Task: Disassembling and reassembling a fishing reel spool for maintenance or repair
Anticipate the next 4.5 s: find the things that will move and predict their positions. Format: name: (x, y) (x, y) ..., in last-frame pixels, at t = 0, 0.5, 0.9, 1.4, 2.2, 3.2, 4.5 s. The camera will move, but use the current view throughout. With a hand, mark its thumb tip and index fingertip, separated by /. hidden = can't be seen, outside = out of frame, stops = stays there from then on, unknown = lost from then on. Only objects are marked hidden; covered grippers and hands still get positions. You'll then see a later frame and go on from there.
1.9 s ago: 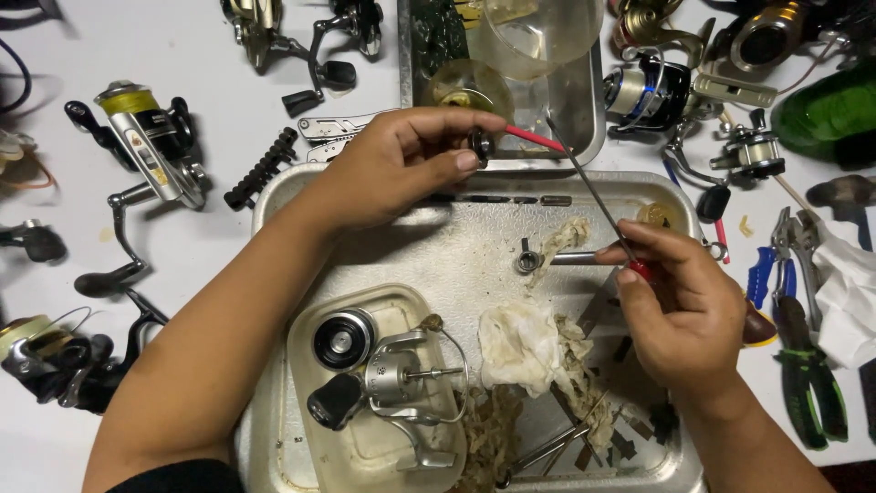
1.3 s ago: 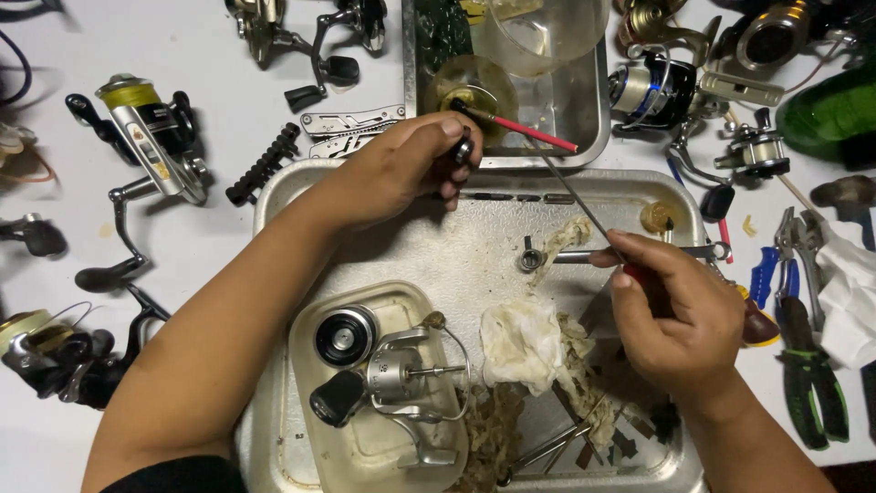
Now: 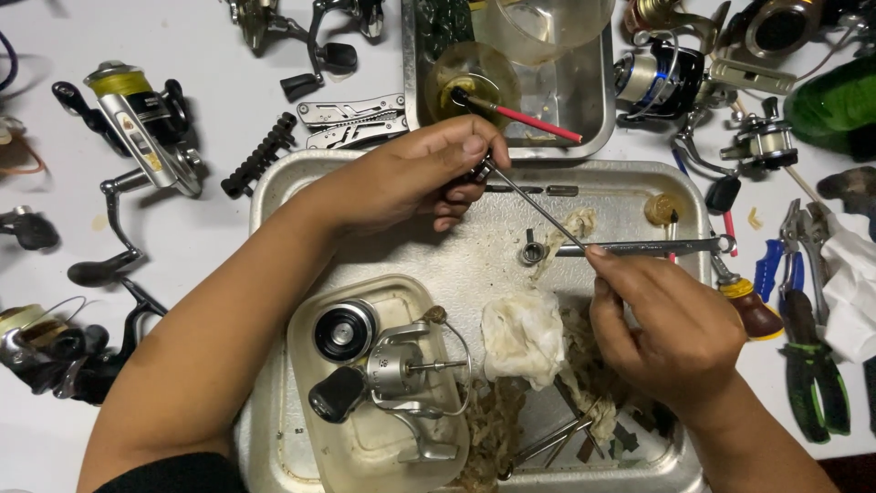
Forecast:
small round black and silver drag knob: (480, 167) (482, 172) (480, 176) (483, 177) (474, 134) (504, 222) hidden
red-handled screwdriver: (571, 237) (572, 239) (564, 243) (569, 246) hidden (569, 397) hidden
left hand: (481, 151)/(501, 171) (484, 155)/(523, 168) (481, 168)/(525, 166) (480, 173)/(524, 167) (468, 132)/(487, 118) (499, 255)/(534, 169) (319, 385)/(347, 319)
right hand: (607, 273)/(596, 255) (600, 280)/(590, 257) (598, 281)/(582, 252) (603, 278)/(583, 250) (648, 352)/(617, 313) (507, 238)/(525, 198) (393, 306)/(400, 299)

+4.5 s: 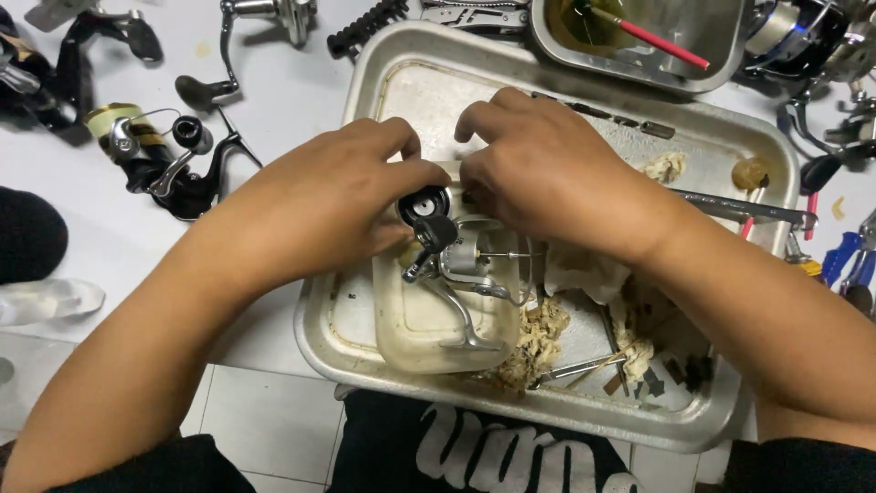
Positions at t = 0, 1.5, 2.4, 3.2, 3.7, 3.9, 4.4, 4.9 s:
black and silver reel spool: (423, 204) (652, 153) (650, 161) (645, 173) (656, 167) (653, 179) (658, 177) (656, 162)
left hand: (398, 243)/(441, 184) (639, 191)/(678, 100) (632, 185)/(662, 137) (615, 172)/(630, 158) (667, 178)/(656, 146) (653, 187)/(659, 151) (666, 195)/(655, 143) (659, 178)/(686, 117)
right hand: (480, 190)/(486, 186) (628, 195)/(650, 133) (629, 187)/(653, 134) (632, 177)/(656, 126) (634, 189)/(661, 135) (620, 215)/(651, 146) (620, 211)/(632, 150) (625, 213)/(648, 143)

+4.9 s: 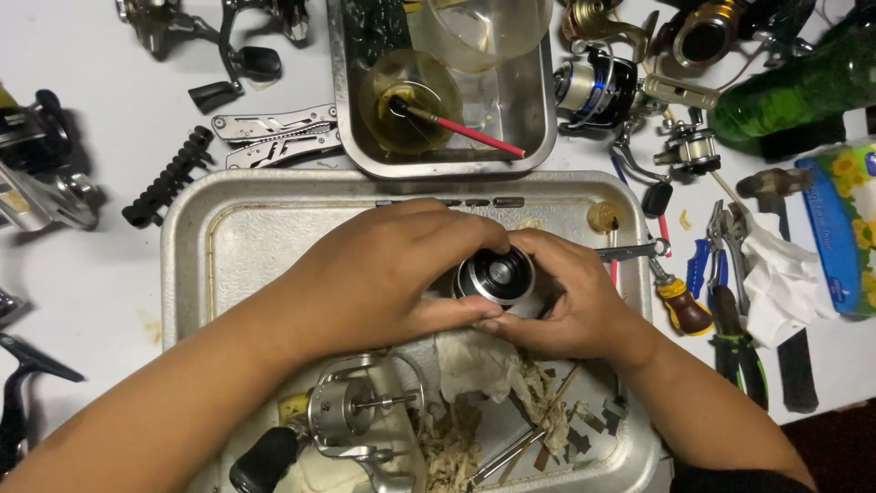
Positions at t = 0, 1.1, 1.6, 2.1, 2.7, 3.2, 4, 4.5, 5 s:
black and silver reel spool: (497, 275) (476, 269) (475, 271) (473, 269) (472, 254) (471, 276) (483, 374) (494, 393) (501, 387)
left hand: (492, 316)/(500, 249) (458, 233)/(473, 268) (456, 236)/(476, 265) (448, 236)/(480, 242) (469, 305)/(485, 239) (474, 337)/(474, 264) (473, 390)/(485, 270) (492, 416)/(485, 282) (498, 426)/(495, 286)
right hand: (486, 327)/(488, 250) (490, 312)/(499, 235) (491, 312)/(495, 235) (490, 307)/(493, 230) (500, 282)/(496, 216) (463, 329)/(478, 239) (507, 385)/(452, 334) (524, 409)/(462, 349) (531, 400)/(461, 344)

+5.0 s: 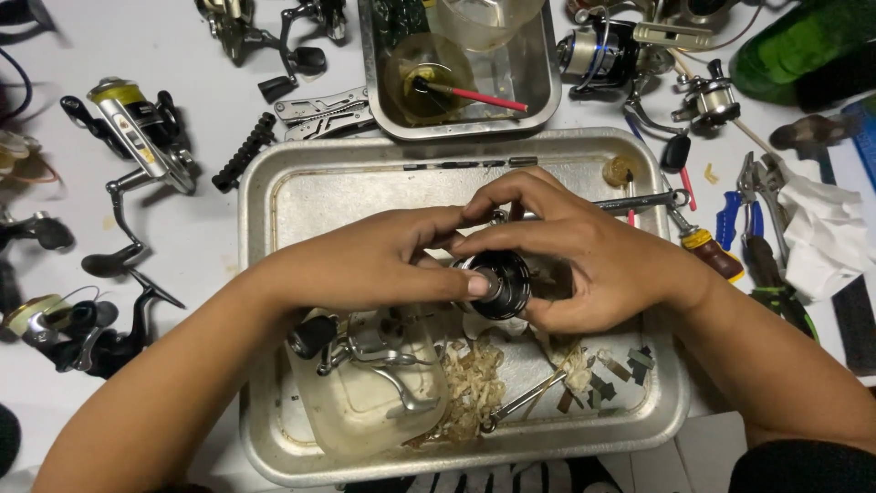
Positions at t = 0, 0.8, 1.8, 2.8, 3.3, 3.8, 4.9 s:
black and silver reel spool: (497, 283) (486, 249) (491, 238) (489, 243) (482, 224) (405, 182) (414, 168)
left hand: (481, 287)/(496, 209) (469, 272)/(486, 226) (457, 241)/(472, 216) (463, 246)/(486, 184) (492, 213)/(529, 177) (412, 179)/(443, 166) (413, 166)/(449, 151)
right hand: (529, 303)/(462, 248) (478, 306)/(477, 208) (482, 275)/(486, 211) (489, 273)/(478, 215) (489, 242)/(484, 174) outside (680, 293)/(659, 296)

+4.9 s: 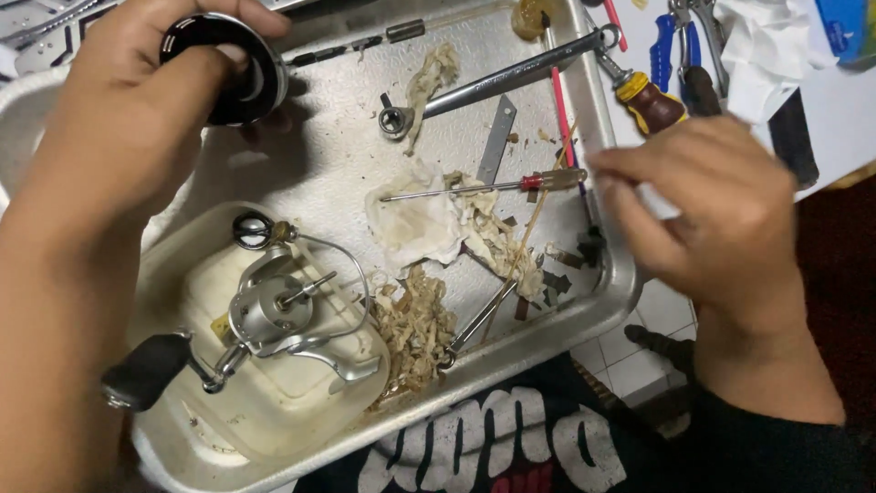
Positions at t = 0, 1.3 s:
left hand: (223, 65)/(272, 28) (216, 43)/(267, 30)
right hand: (626, 160)/(603, 170) (487, 253)/(491, 256)

